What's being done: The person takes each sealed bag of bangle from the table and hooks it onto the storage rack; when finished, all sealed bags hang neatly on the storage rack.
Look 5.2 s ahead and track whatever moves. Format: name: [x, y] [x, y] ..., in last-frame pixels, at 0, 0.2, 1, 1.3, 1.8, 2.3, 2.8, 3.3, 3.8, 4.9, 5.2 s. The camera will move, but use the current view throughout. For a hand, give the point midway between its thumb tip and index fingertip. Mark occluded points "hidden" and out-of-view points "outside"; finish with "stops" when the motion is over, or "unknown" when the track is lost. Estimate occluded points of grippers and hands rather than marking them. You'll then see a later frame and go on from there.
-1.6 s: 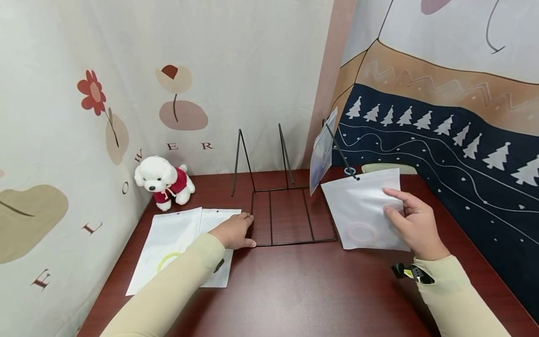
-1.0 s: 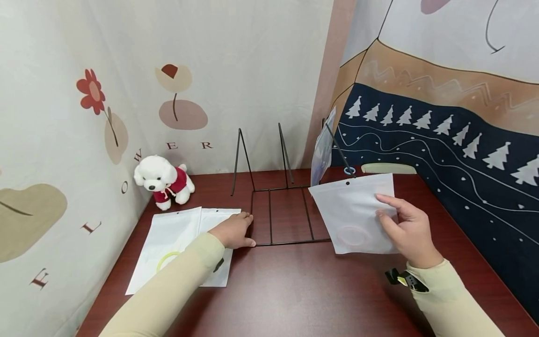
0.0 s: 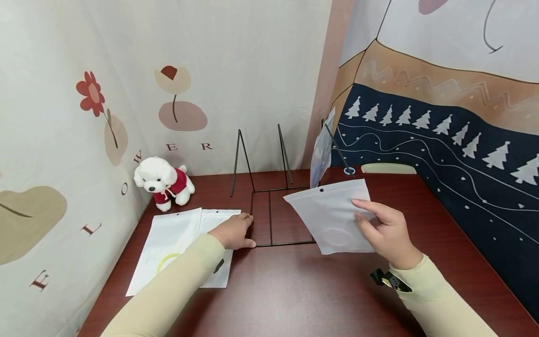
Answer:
sealed bag with pink bangle: [335, 218] [328, 218] [314, 214] [308, 211] [304, 209] [301, 205] [298, 199] [294, 191] [290, 184] [286, 177] [286, 173]
right hand: [348, 211] [343, 210] [327, 205] [321, 201] [317, 198] [315, 193] [311, 186] [306, 180] [301, 173] [296, 163] [295, 161]

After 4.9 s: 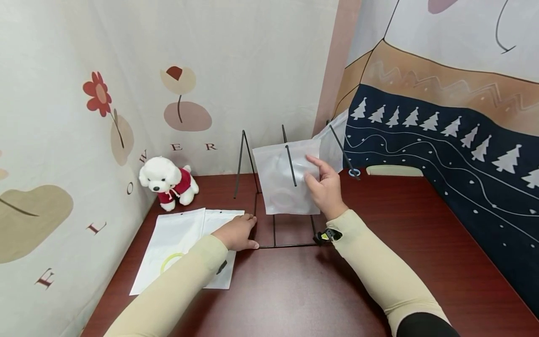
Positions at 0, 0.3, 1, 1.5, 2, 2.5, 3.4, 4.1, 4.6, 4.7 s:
sealed bag with pink bangle: [290, 178] [290, 175] [288, 167] [289, 164] [288, 162] [288, 161] stops
right hand: [300, 165] [300, 162] [297, 154] [297, 151] [296, 153] [299, 158] [321, 177] [328, 226] unknown

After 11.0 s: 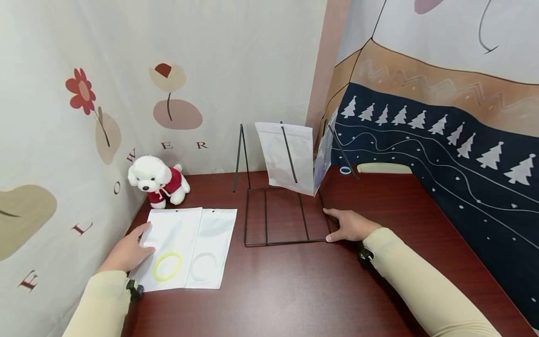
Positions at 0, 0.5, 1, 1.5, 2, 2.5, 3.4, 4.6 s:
sealed bag with yellow bangle: [168, 248] [167, 249] [167, 249] [172, 250] [173, 243] [180, 239] [195, 231] [212, 225]
left hand: [141, 237] [141, 236] [142, 231] [145, 228] [148, 221] [154, 217] [169, 212] [186, 206]

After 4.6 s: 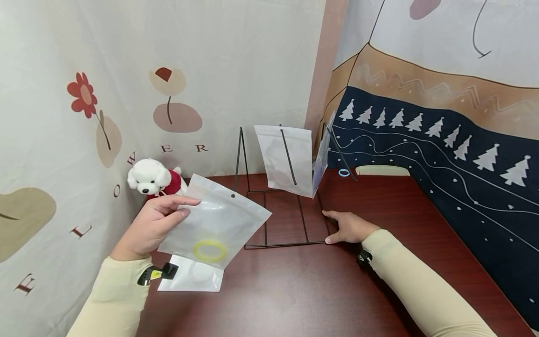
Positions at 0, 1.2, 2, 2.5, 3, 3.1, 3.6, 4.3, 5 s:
sealed bag with yellow bangle: [213, 222] [219, 217] [223, 215] [229, 210] [232, 205] [233, 204] [235, 201] stops
left hand: [186, 208] [192, 203] [197, 201] [200, 197] [204, 192] [204, 191] [206, 189] [207, 185] [207, 179]

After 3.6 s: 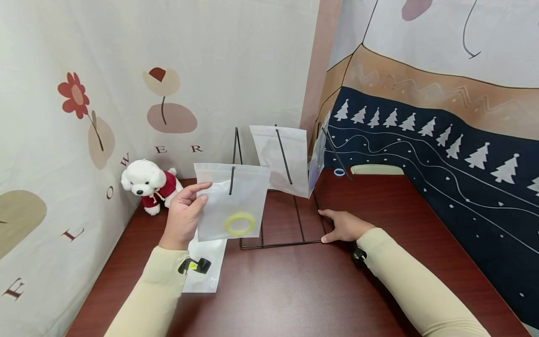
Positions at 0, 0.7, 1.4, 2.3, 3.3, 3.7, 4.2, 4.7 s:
sealed bag with yellow bangle: [231, 201] [232, 201] [234, 200] [240, 188] [240, 175] [240, 170] [239, 166] [237, 164]
left hand: [202, 189] [203, 186] [203, 180] [208, 171] [209, 157] [210, 151] [211, 146] [209, 146]

